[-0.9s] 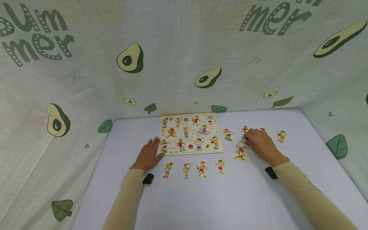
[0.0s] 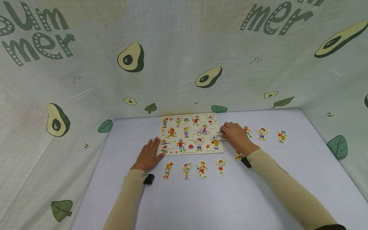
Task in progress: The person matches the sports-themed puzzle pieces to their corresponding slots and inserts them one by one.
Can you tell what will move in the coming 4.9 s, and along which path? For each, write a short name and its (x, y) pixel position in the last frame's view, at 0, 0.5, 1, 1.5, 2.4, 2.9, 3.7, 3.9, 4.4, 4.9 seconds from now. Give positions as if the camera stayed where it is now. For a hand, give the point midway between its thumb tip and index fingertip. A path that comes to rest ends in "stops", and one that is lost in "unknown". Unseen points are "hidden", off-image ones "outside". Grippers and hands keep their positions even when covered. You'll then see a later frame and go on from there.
cyclist puzzle piece: (220, 136) (211, 134) (205, 132) stops
right hand: (223, 134) (214, 133) (207, 130) (204, 130) (203, 130) (203, 132) (208, 136) (215, 137) (240, 143) (260, 150)

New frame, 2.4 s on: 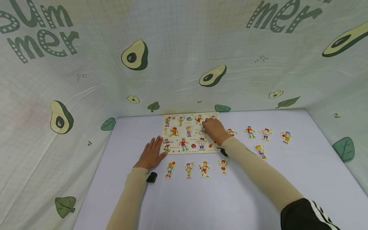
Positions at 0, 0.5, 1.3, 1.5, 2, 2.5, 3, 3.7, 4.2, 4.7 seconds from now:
baseball batter puzzle piece: (261, 151) (261, 151) (261, 151) (261, 151) (261, 151) (261, 151) (261, 151) (256, 146) (239, 141) (221, 138)
right hand: (206, 130) (206, 132) (211, 136) (218, 136) (244, 143) (264, 151) (265, 154) (260, 148) (241, 141) (223, 138)

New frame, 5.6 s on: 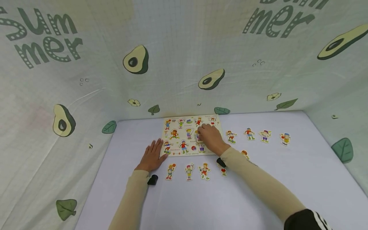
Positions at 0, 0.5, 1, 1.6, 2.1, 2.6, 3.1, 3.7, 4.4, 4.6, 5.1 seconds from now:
baseball batter puzzle piece: (198, 136) (192, 134) (189, 133) stops
right hand: (200, 136) (193, 134) (191, 133) (190, 133) (190, 133) (189, 133) (190, 132) (188, 135) (192, 137) (196, 138) (211, 143)

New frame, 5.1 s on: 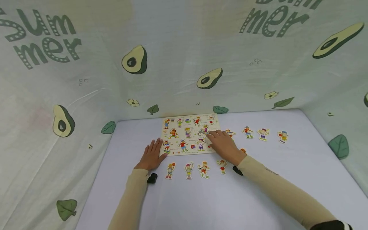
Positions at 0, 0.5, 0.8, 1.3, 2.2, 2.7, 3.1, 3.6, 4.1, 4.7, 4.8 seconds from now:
runner puzzle piece: (243, 151) (243, 151) (243, 151) (241, 155) (236, 149) (218, 141) (204, 138) (190, 136) (181, 136) (173, 134) (173, 133)
right hand: (210, 142) (233, 147) (243, 151) (246, 156) (240, 149) (222, 141) (207, 138) (192, 137) (181, 135) (175, 132) (175, 132)

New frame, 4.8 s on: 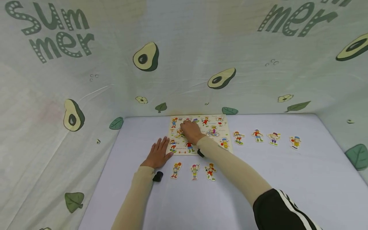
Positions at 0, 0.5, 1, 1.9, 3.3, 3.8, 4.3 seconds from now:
racket player in red skirt puzzle piece: (232, 171) (232, 171) (232, 171) (232, 171) (232, 170) (233, 170) (236, 151)
right hand: (182, 132) (180, 131) (181, 133) (214, 139) (234, 172) (235, 170) (236, 150)

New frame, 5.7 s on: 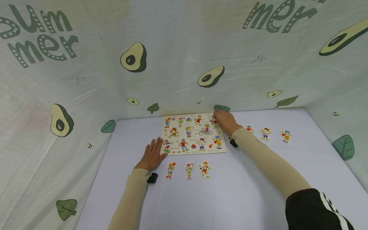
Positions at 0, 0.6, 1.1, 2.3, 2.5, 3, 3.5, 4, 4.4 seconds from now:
right hand: (217, 119) (215, 118) (214, 118) (215, 118) (215, 118) (215, 117) (214, 118) (212, 123) (206, 146)

